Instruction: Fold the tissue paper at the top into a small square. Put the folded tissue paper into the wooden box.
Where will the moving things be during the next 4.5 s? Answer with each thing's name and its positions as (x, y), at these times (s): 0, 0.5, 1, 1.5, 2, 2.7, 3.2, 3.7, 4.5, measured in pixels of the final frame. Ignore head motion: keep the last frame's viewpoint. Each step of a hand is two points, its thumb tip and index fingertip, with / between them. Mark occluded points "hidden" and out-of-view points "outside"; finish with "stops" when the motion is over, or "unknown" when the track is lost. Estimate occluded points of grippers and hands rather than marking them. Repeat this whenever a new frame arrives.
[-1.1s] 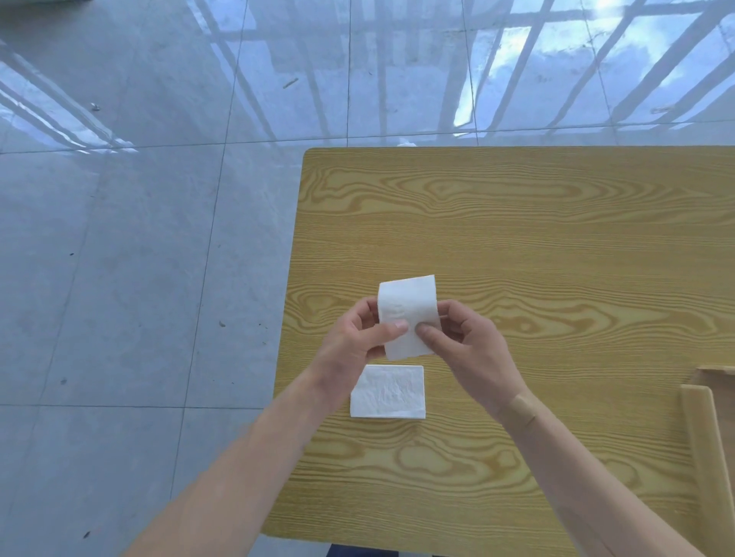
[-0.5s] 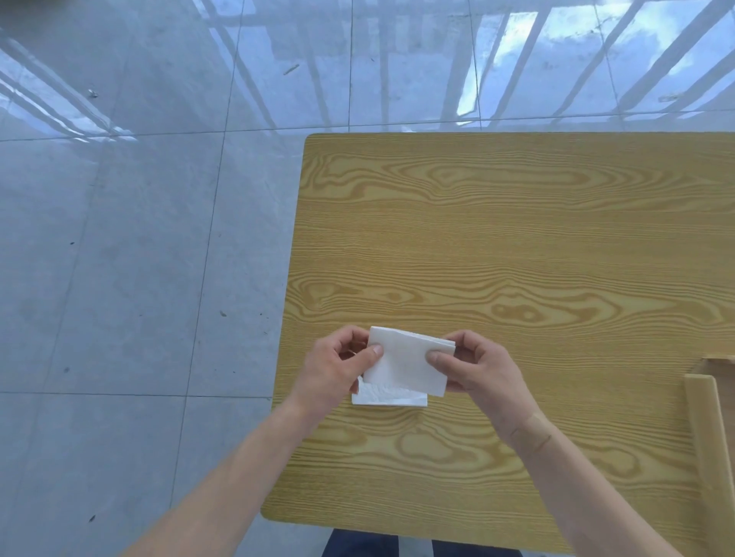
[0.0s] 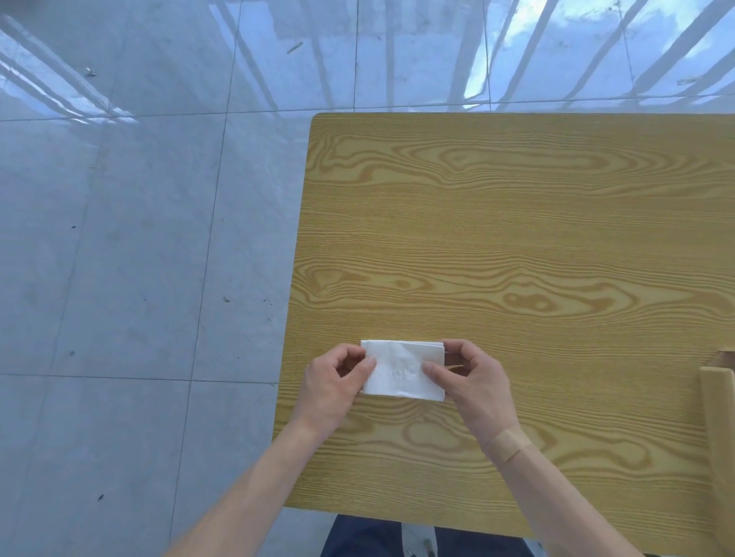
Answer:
folded white tissue: (403, 369) (399, 367) (397, 367) (396, 369) (397, 369) (400, 373) (409, 351) (415, 342) (538, 331)
left hand: (372, 358)/(372, 360) (369, 360)/(365, 363) (366, 359)/(361, 365) (368, 358)/(360, 365) (374, 362)/(363, 329) (378, 359)/(380, 337) (383, 357)/(386, 344) (389, 350)/(389, 340) (483, 318)/(485, 311)
right hand: (424, 368)/(429, 354) (422, 369)/(432, 359) (418, 366)/(434, 374) (420, 365)/(438, 379) (418, 376)/(428, 340) (417, 364)/(417, 343) (435, 364)/(432, 348) (436, 353)/(433, 340) (585, 341)/(588, 320)

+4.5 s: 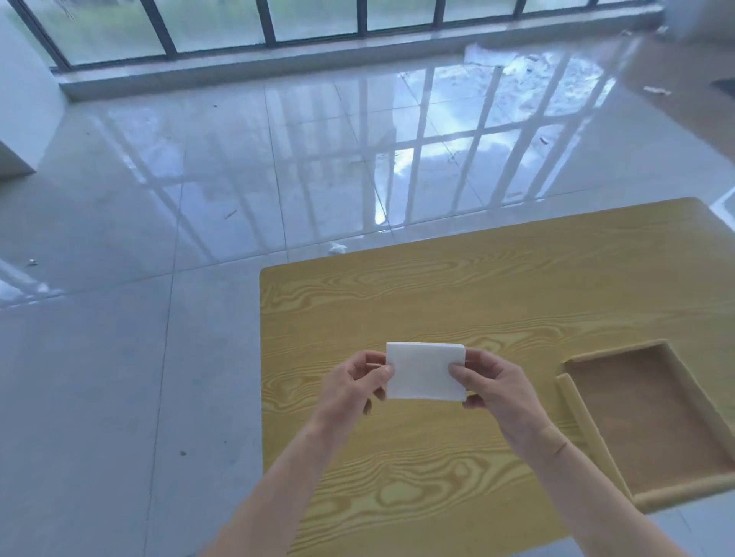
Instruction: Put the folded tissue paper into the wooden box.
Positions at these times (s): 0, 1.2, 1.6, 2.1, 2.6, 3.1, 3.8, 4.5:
folded white tissue: (425, 371) outside outside (674, 416) (663, 418) (655, 421) (656, 421) (641, 419)
left hand: (391, 371)/(394, 368) outside (718, 437)/(719, 437) (647, 419)/(646, 420) (636, 417)/(641, 418) (631, 422)/(627, 424) (660, 443)/(622, 400) (631, 444)/(605, 400)
right hand: (452, 370)/(449, 358) outside outside (704, 407)/(699, 403) (691, 413)/(688, 411) (684, 411)/(673, 409) (683, 432)/(664, 391) (677, 440)/(652, 394)

